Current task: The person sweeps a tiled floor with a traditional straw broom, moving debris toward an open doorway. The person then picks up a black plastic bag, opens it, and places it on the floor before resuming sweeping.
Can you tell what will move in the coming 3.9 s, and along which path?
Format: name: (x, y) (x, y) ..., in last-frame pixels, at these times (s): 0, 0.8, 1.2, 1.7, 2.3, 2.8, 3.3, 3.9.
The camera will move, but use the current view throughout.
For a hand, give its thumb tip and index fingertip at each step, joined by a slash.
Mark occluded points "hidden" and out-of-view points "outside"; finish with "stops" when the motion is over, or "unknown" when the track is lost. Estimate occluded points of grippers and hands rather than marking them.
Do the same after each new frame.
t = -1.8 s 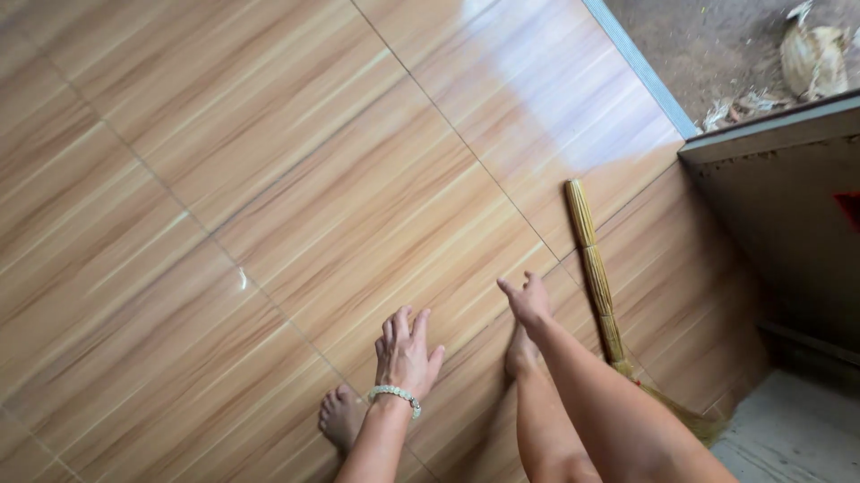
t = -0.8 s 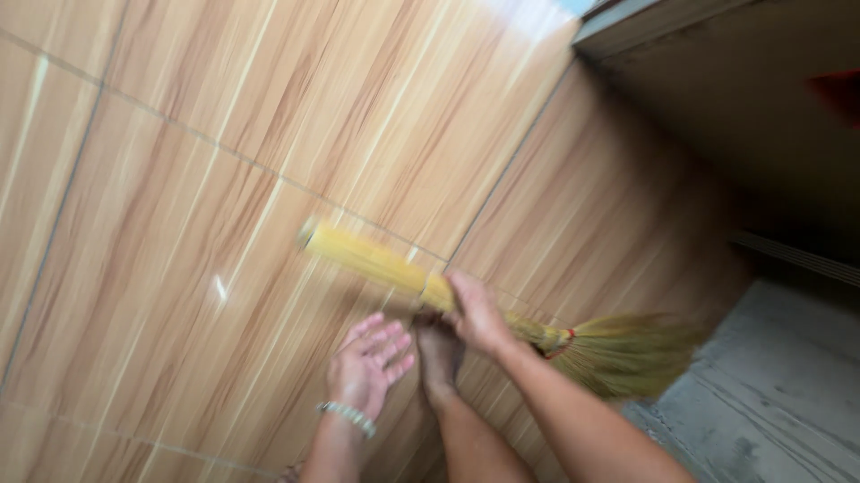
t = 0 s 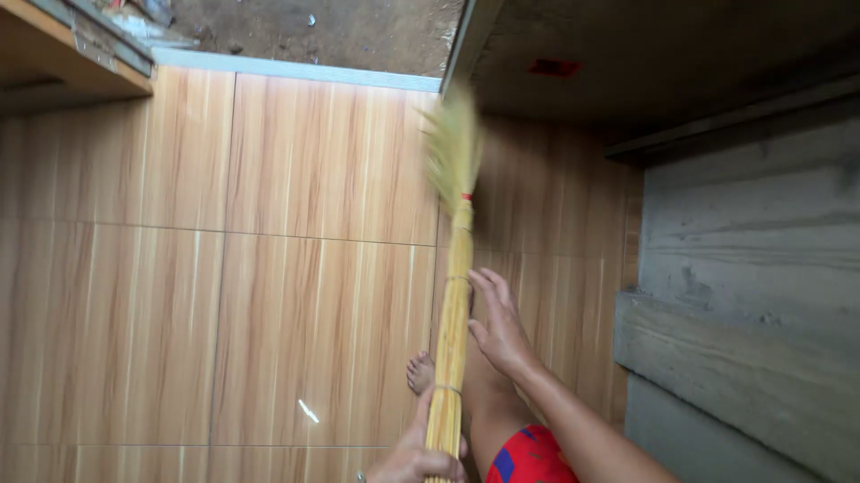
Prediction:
straw broom: (460, 268) (455, 322) (554, 264) (637, 307) (655, 213) (588, 257) (380, 186) (298, 168)
left hand: (451, 464)/(442, 369) (430, 404)/(410, 373) outside/(482, 385) (564, 366)/(546, 353) (597, 406)/(547, 325) (547, 291)/(526, 280) (425, 297)/(392, 249) (331, 280)/(304, 256)
right hand: (471, 320)/(470, 270) (502, 371)/(503, 345) (559, 317)/(569, 282) (627, 282)/(621, 255) (653, 267)/(642, 243) (629, 270)/(625, 250) (468, 246)/(482, 170) (422, 215)/(416, 146)

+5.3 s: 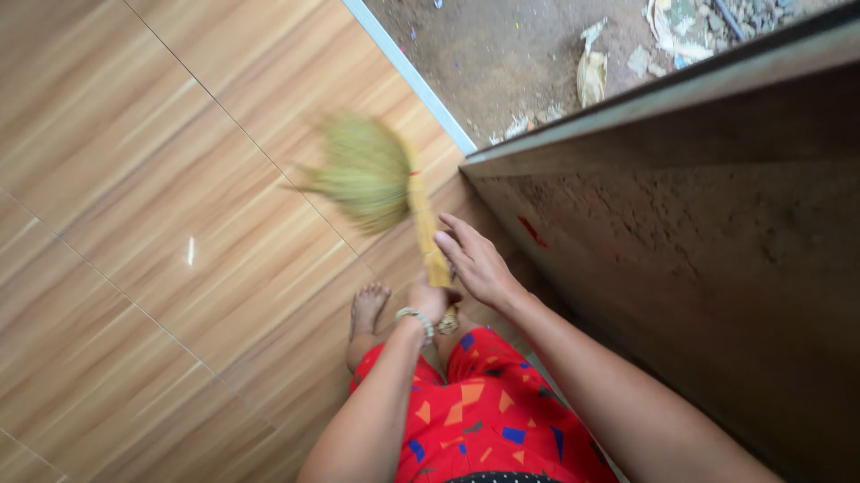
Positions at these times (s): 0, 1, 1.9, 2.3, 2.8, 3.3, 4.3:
straw broom: (421, 208) (328, 370) (179, 366) (103, 434) (262, 181) outside (217, 165)
left hand: (456, 292)/(444, 266) (396, 405)/(386, 406) (293, 460)/(257, 452) (189, 422)/(193, 433) (286, 272)/(288, 250) outside (269, 238)/(268, 225)
right hand: (439, 237)/(445, 215) (439, 237)/(439, 190) (315, 289)/(320, 246) (223, 277)/(243, 234) (152, 255)/(184, 214) (101, 282)/(136, 240) (126, 248)/(159, 205)

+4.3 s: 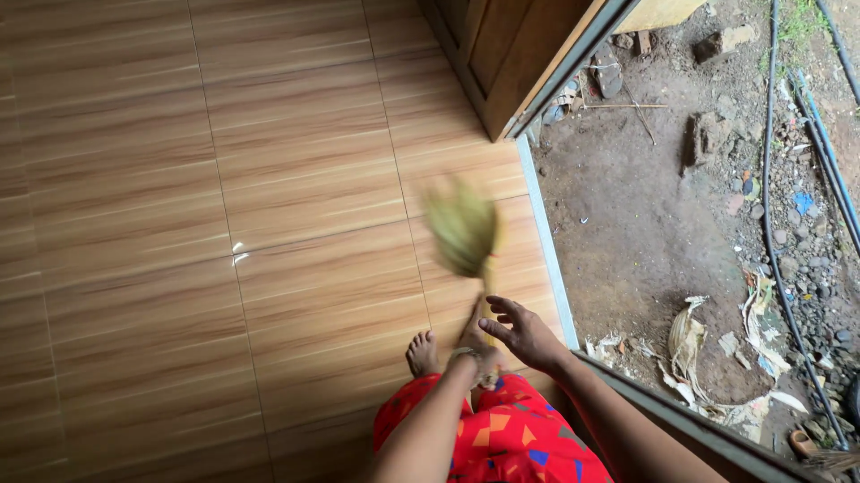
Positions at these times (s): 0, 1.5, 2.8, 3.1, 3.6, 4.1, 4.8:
straw broom: (489, 275) (632, 215) (479, 213) (650, 300) (518, 209) (616, 302) (297, 325)
left hand: (504, 349)/(489, 332) (555, 292)/(552, 266) (478, 275)/(468, 267) (580, 345)/(575, 320) (507, 316)/(491, 281) (512, 363)/(511, 331) (330, 376)/(322, 378)
right hand: (482, 324)/(491, 300) (567, 253)/(569, 236) (593, 282)/(592, 267) (597, 283)/(597, 268) (590, 290)/(593, 276) (555, 309)/(580, 280) (517, 324)/(538, 286)

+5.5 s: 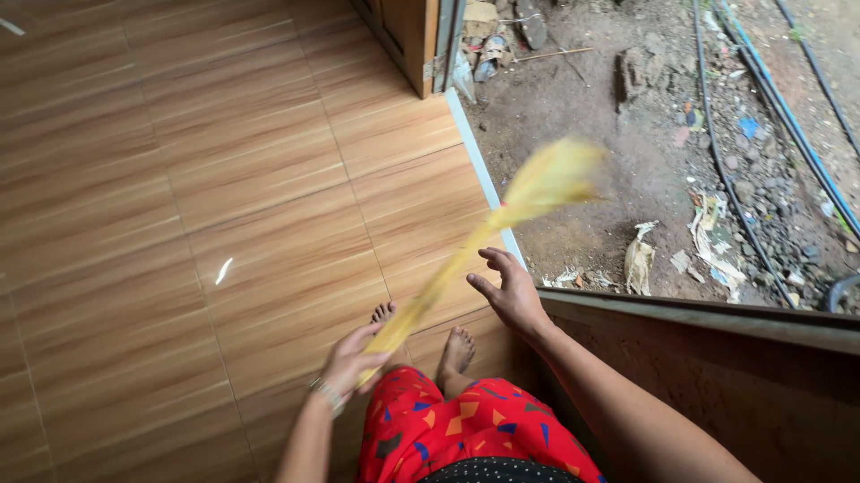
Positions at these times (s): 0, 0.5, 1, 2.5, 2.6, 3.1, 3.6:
straw broom: (470, 250) (271, 398) (535, 256) (250, 183) (291, 182) (396, 197) (95, 169)
left hand: (386, 358)/(383, 329) (309, 436)/(300, 443) (489, 337)/(482, 312) (274, 231)/(271, 231) (315, 235)/(310, 233) (303, 239)/(320, 219) (92, 261)/(57, 238)
right hand: (470, 278)/(483, 253) (473, 281)/(480, 256) (469, 283)/(479, 259) (275, 239)/(302, 208) (282, 220)/(309, 193) (292, 171)/(316, 146) (272, 139)/(293, 125)

